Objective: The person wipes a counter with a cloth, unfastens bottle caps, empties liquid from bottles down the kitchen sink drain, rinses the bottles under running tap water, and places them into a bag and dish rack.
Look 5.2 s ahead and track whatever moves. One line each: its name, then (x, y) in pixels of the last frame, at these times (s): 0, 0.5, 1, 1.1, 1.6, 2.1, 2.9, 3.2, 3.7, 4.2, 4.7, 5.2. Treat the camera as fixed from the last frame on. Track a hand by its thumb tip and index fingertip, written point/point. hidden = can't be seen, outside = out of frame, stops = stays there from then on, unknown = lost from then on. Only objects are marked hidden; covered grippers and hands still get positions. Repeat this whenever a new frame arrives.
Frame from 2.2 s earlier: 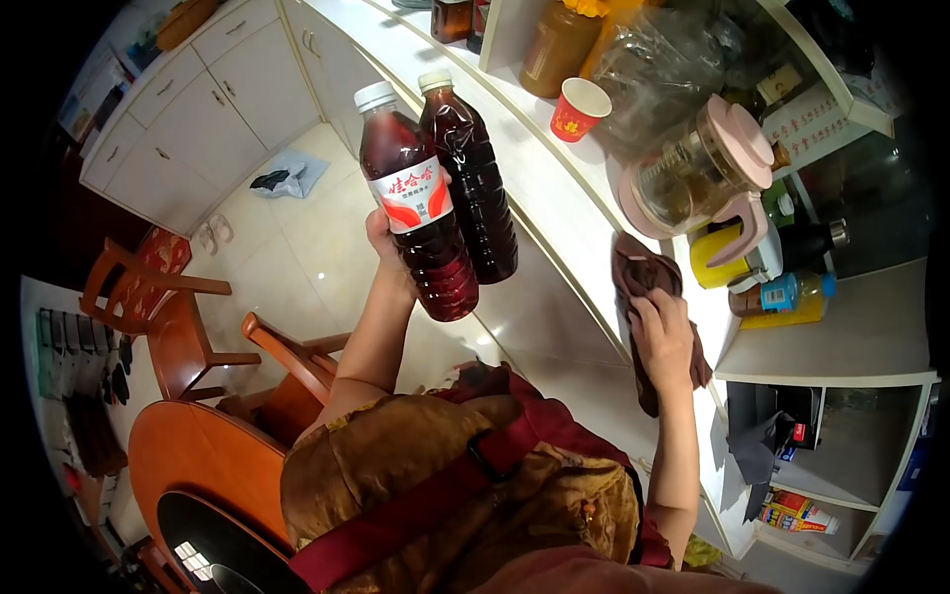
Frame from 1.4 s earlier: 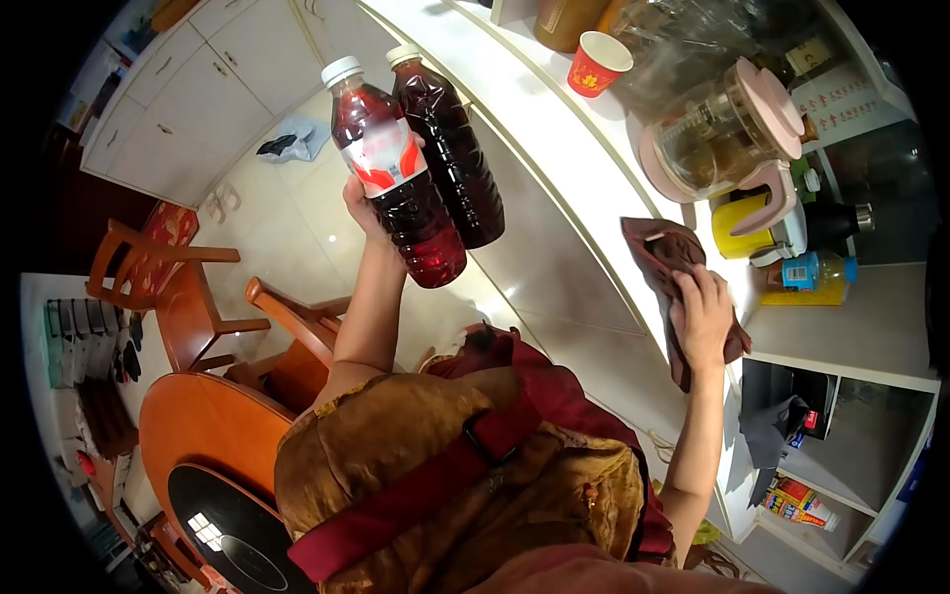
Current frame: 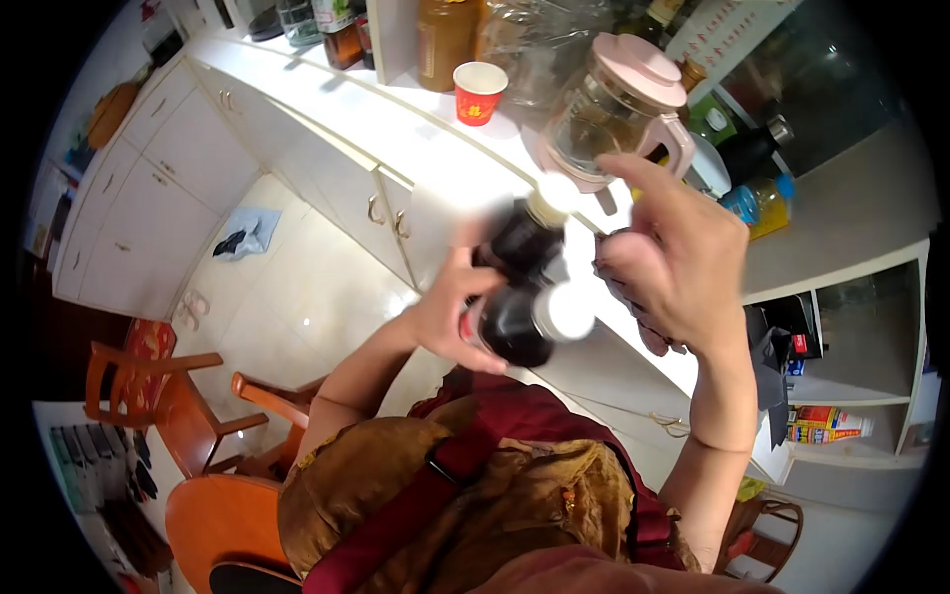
dark drink bottle with red and white label: (512, 324) (546, 361) (530, 367) (521, 367) (482, 424) (504, 447) (512, 429) (519, 394) (535, 375) (541, 366) (551, 371) (549, 363)
unlabelled ribbed bottle of dark liquid: (520, 241) (571, 285) (584, 306) (586, 308) (581, 386) (588, 421) (601, 381) (605, 344) (605, 332) (605, 319) (612, 323) (611, 313)
cream bottle cap: (554, 195) (626, 225) (734, 285) (759, 301) (665, 353) (671, 357) (679, 364) (680, 317) (665, 307) (683, 300) (700, 293) (717, 286)
left hand: (509, 362)/(529, 283) (517, 403)/(564, 343) (491, 406)/(562, 354) (488, 405)/(556, 358) (511, 429)/(526, 407) (511, 445)/(541, 424) (528, 435)/(561, 411) (501, 406)/(557, 382) (527, 394)/(572, 371) (516, 394)/(577, 354) stops
right hand: (594, 231)/(630, 201) (593, 261)/(628, 253) (694, 326)/(671, 307) (762, 303)/(746, 274) (592, 450)/(608, 335) (585, 442)/(595, 411) (605, 431)/(608, 374) (612, 375)/(632, 313) (605, 369)/(619, 306) (610, 351)/(623, 292) (610, 354)/(623, 297) (695, 285)/(724, 230)

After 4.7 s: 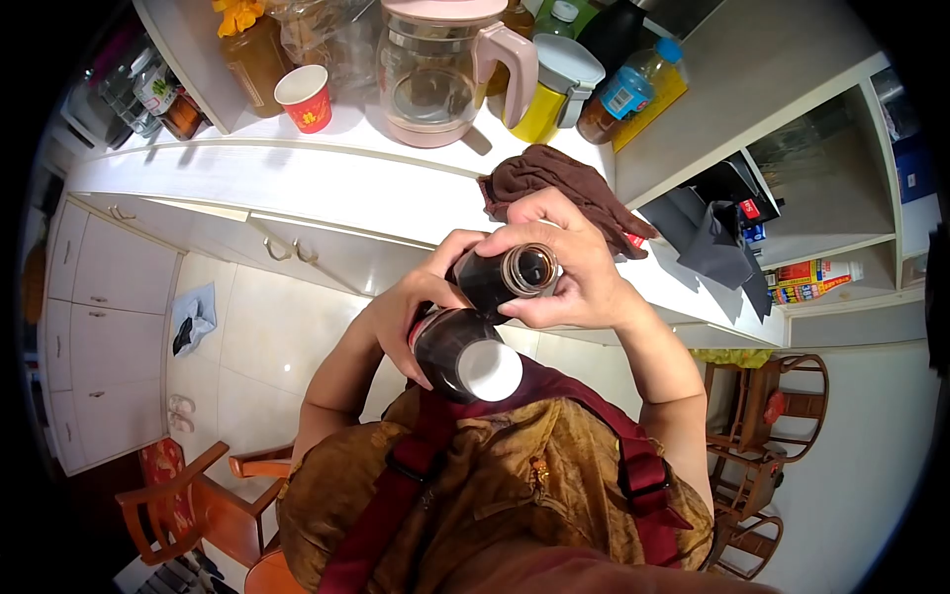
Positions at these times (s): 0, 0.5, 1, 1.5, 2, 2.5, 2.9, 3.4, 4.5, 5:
dark drink bottle with red and white label: (456, 352) (453, 343) (449, 314) (442, 330) (431, 337) (315, 352) (299, 358) (296, 354) (362, 326) (323, 332)
unlabelled ribbed bottle of dark liquid: (497, 278) (499, 264) (484, 238) (483, 258) (461, 255) (338, 264) (324, 270) (320, 265) (406, 248) (347, 255)
cream bottle cap: (576, 209) (594, 193) (498, 215) (509, 238) (497, 231) (272, 224) (240, 232) (222, 220) (349, 178) (286, 195)
brown cloth: (564, 187) (564, 187) (564, 187) (564, 187) (564, 187) (565, 198) (573, 195) (512, 227) (518, 213) (494, 208)
small red and white card: (634, 241) (634, 241) (634, 241) (634, 241) (634, 241) (634, 241) (634, 241) (634, 241) (634, 69) (589, 69)
left hand: (438, 391)/(480, 324) (433, 389)/(483, 319) (420, 366)/(479, 290) (411, 387)/(471, 308) (410, 386)/(453, 313) (347, 367)/(357, 278) (314, 378)/(307, 286) (301, 388)/(283, 296) (351, 357)/(344, 269) (318, 372)/(301, 281)
right hand: (510, 312)/(493, 247) (569, 201)/(572, 124) (494, 244)/(462, 178) (522, 261)/(495, 217) (584, 193)/(573, 170) (570, 198)/(576, 166) (553, 205)/(568, 171) (489, 255)/(482, 253) (644, 76)/(664, 65) (505, 235)/(514, 190)

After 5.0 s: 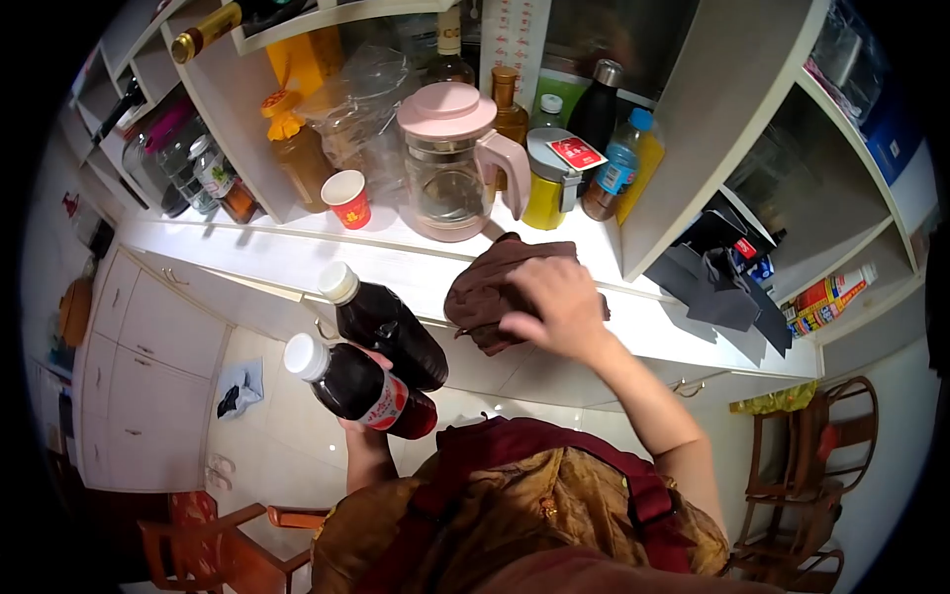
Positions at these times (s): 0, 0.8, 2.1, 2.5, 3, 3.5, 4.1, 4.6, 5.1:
dark drink bottle with red and white label: (367, 392) (300, 462) (178, 443) (163, 400) (160, 415) (118, 335) (119, 297) (126, 292) (135, 257)
unlabelled ribbed bottle of dark liquid: (387, 331) (292, 398) (172, 402) (169, 369) (163, 379) (131, 309) (141, 275) (155, 268) (165, 234)
cream bottle cap: (337, 281) (209, 385) (117, 415) (117, 367) (110, 386) (90, 301) (106, 255) (119, 244) (134, 206)
brown cloth: (508, 290) (551, 304) (268, 265) (243, 261) (239, 260) (227, 251) stops
left hand: (360, 423)/(349, 351) (301, 494)/(263, 427) (195, 467)/(165, 434) (177, 431)/(154, 401) (179, 430)/(155, 405) (140, 355)/(133, 324) (135, 328)/(137, 293) (134, 309)/(137, 271) (140, 291)/(146, 242)
right hand: (516, 311)/(519, 272) (550, 327)/(551, 290) (263, 292)/(255, 249) (236, 280)/(231, 242) (237, 277)/(232, 244) (223, 271)/(218, 237) (204, 140)/(216, 131) (231, 142)/(234, 133) (220, 149)/(214, 146)

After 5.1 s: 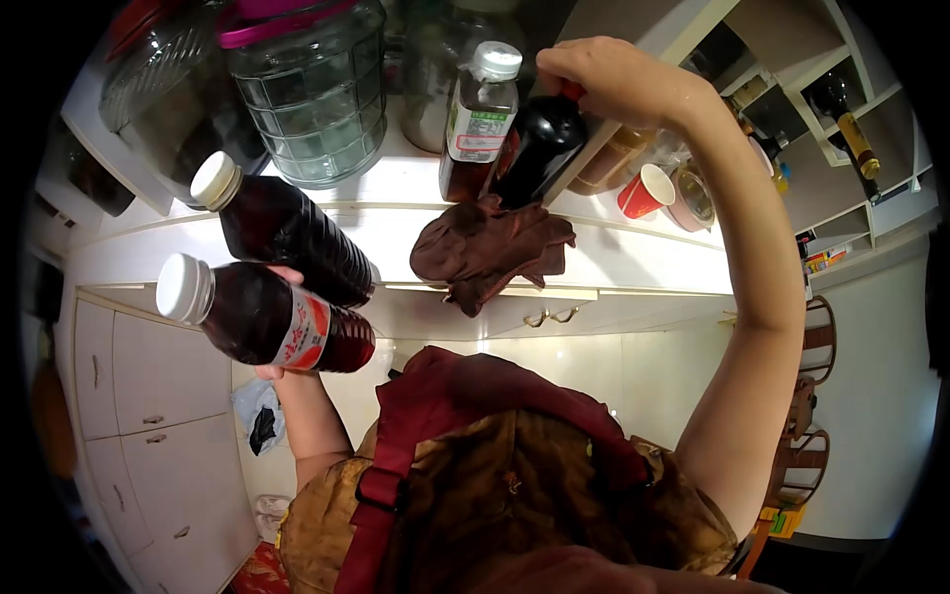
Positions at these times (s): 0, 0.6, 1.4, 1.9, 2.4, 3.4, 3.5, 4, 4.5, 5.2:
dark drink bottle with red and white label: (282, 322) (328, 252) (326, 279) (230, 224) (248, 203) stops
unlabelled ribbed bottle of dark liquid: (292, 238) (313, 178) (334, 192) stops
cream bottle cap: (215, 180) (292, 130) (316, 130) stops
black glass bottle: (536, 148) (533, 131) (547, 127) (547, 127) (543, 143) (652, 304) (662, 304) (648, 287) (641, 296) (622, 299)
red bottle cap: (572, 91) (571, 83) (571, 72) (571, 72) (618, 116) (724, 268) (742, 281) (728, 258) (686, 271) (765, 275)
left hand: (286, 389)/(254, 271) (342, 304)/(308, 200) (357, 233)/(305, 145) (238, 229)/(208, 207) (260, 215)/(211, 198) (627, 353)/(643, 247) (637, 352)/(650, 246) (649, 340)/(663, 245) (641, 349)/(660, 258) (621, 354)/(642, 257)
right hand: (583, 95)/(569, 82) (575, 78)/(566, 67) (341, 226)/(347, 133) (563, 41)/(582, 17) (553, 96)/(569, 78) (714, 280)/(701, 252) (731, 299)/(719, 265) (712, 280)/(716, 245) (730, 302)/(729, 259) (761, 296)/(759, 289)

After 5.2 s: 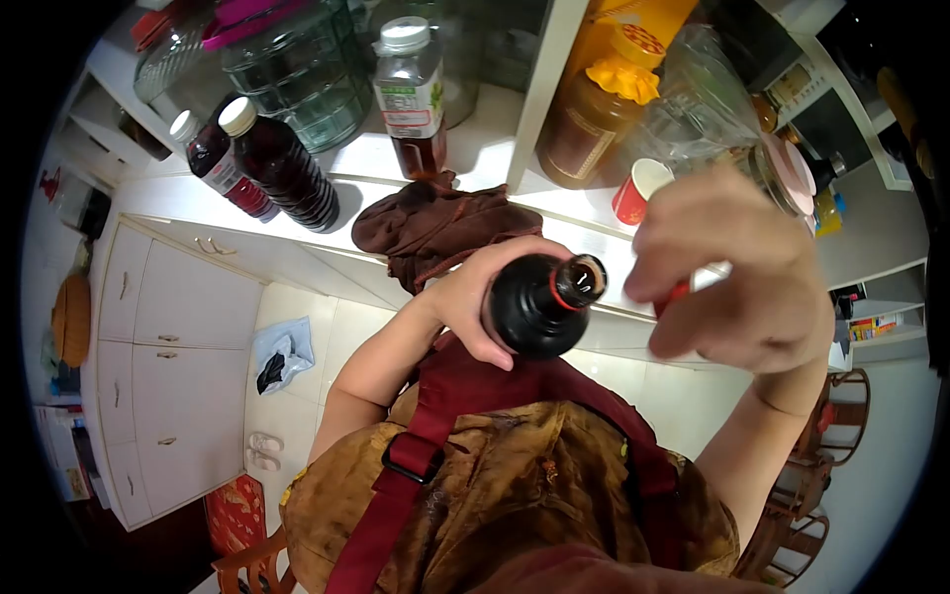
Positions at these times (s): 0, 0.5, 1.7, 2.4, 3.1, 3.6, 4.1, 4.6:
black glass bottle: (534, 306) (526, 360) (529, 391) (518, 321) (465, 296) (413, 281) (372, 290) (280, 304)
red bottle cap: (674, 296) (704, 248) (668, 278) (522, 317) (402, 255) (427, 225) (369, 249) (236, 274)
left hand: (505, 372)/(566, 258) (500, 409)/(579, 310) (497, 431)/(577, 340) (480, 381)/(549, 277) (439, 360)/(498, 245) (395, 342)/(438, 227) (368, 356)/(386, 217) (287, 373)/(282, 241)
right hand: (675, 339)/(676, 325) (707, 281)/(708, 214) (674, 331)/(677, 232) (563, 346)/(535, 297) (483, 328)/(459, 255) (379, 275)/(372, 178) (363, 99)/(390, 82) (381, 60)/(401, 24)

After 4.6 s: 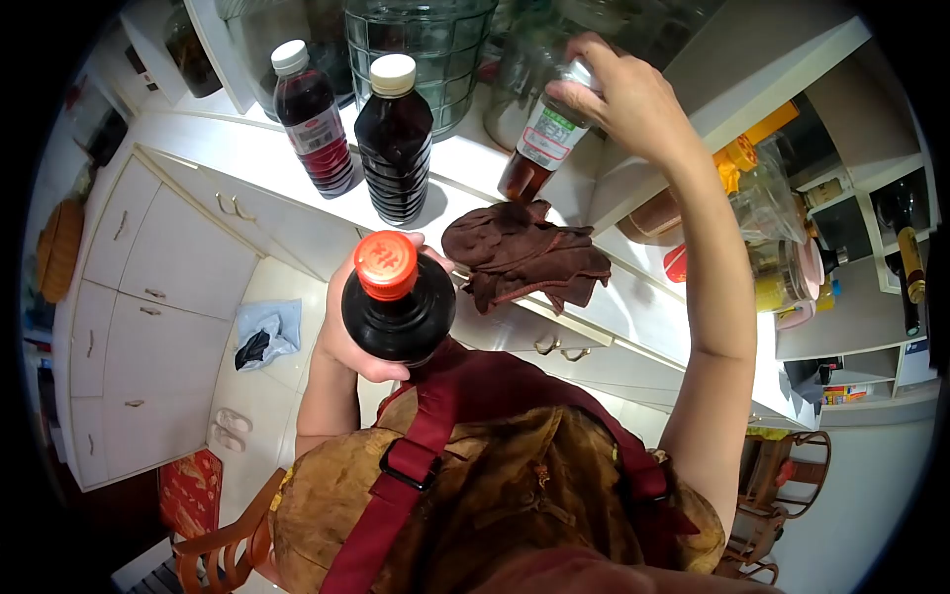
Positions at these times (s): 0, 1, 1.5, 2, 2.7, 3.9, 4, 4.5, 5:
brown cloth: (524, 254) (524, 254) (525, 261) (614, 316) (613, 315) (612, 309) (612, 310) (614, 311) (605, 313)
black glass bottle: (398, 304) (404, 312) (400, 318) (349, 328) (523, 165) (519, 121) stops
red bottle cap: (386, 264) (387, 269) (338, 247) (260, 272) (537, 89) (527, 47) stops
clear square bottle with green and white label: (552, 131) (587, 141) (589, 140) (589, 140) (589, 140) (594, 132) (588, 129) (532, 184) (599, 133)
left hand: (403, 385)/(412, 234) (410, 394)/(416, 239) (386, 396)/(393, 224) (334, 383)/(314, 244) (565, 190)/(496, 116) (622, 179)/(573, 115) (619, 173)/(563, 115) (576, 242)/(519, 179) (619, 189)/(567, 122)
right hand: (559, 87)/(577, 58) (584, 95)/(629, 73) (511, 284)/(508, 246) (608, 327)/(624, 290) stops

